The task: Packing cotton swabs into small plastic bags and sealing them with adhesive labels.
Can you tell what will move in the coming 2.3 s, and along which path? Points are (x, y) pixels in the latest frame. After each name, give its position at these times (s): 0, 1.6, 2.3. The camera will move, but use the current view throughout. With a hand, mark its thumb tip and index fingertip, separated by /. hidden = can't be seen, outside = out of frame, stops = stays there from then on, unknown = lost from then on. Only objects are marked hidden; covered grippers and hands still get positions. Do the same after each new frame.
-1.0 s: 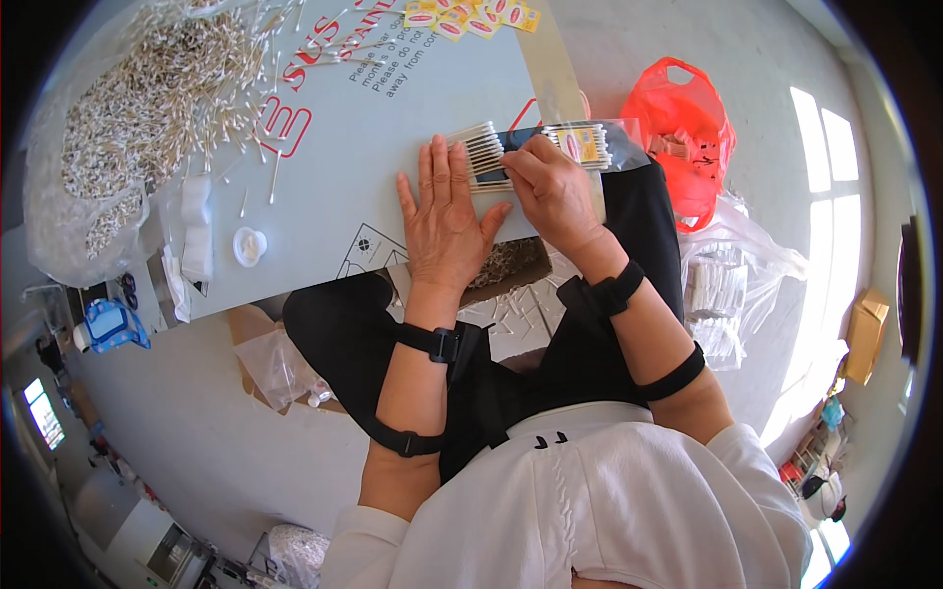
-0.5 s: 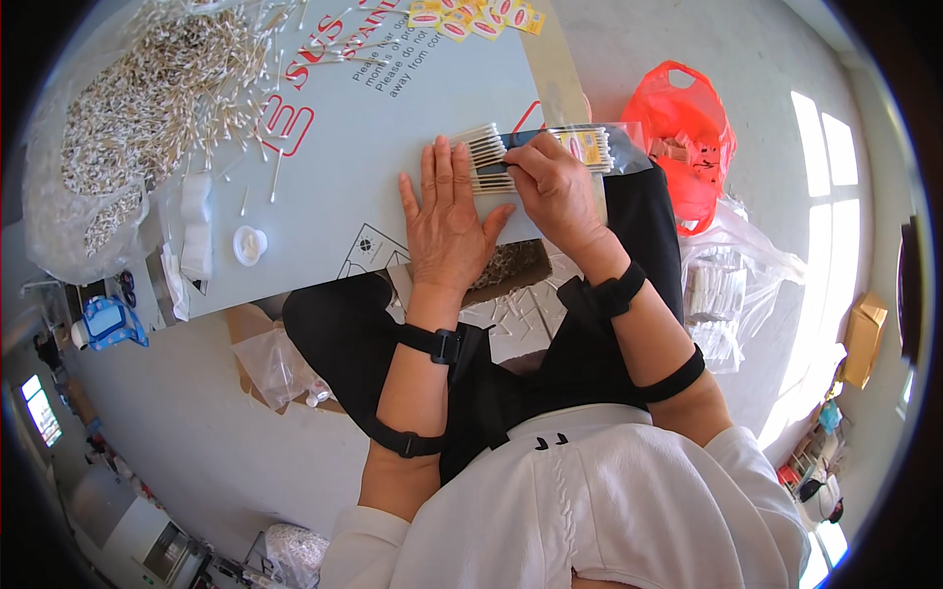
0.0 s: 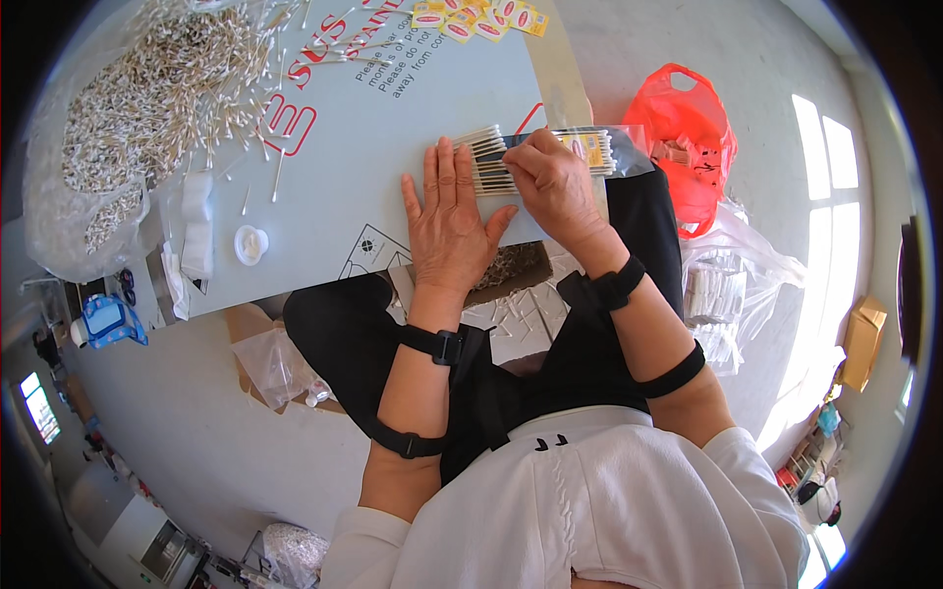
single cotton swab: hidden (465, 125) (446, 104)
right hand: (514, 163)/(510, 161) (488, 110)/(490, 109) (482, 88)/(477, 79)

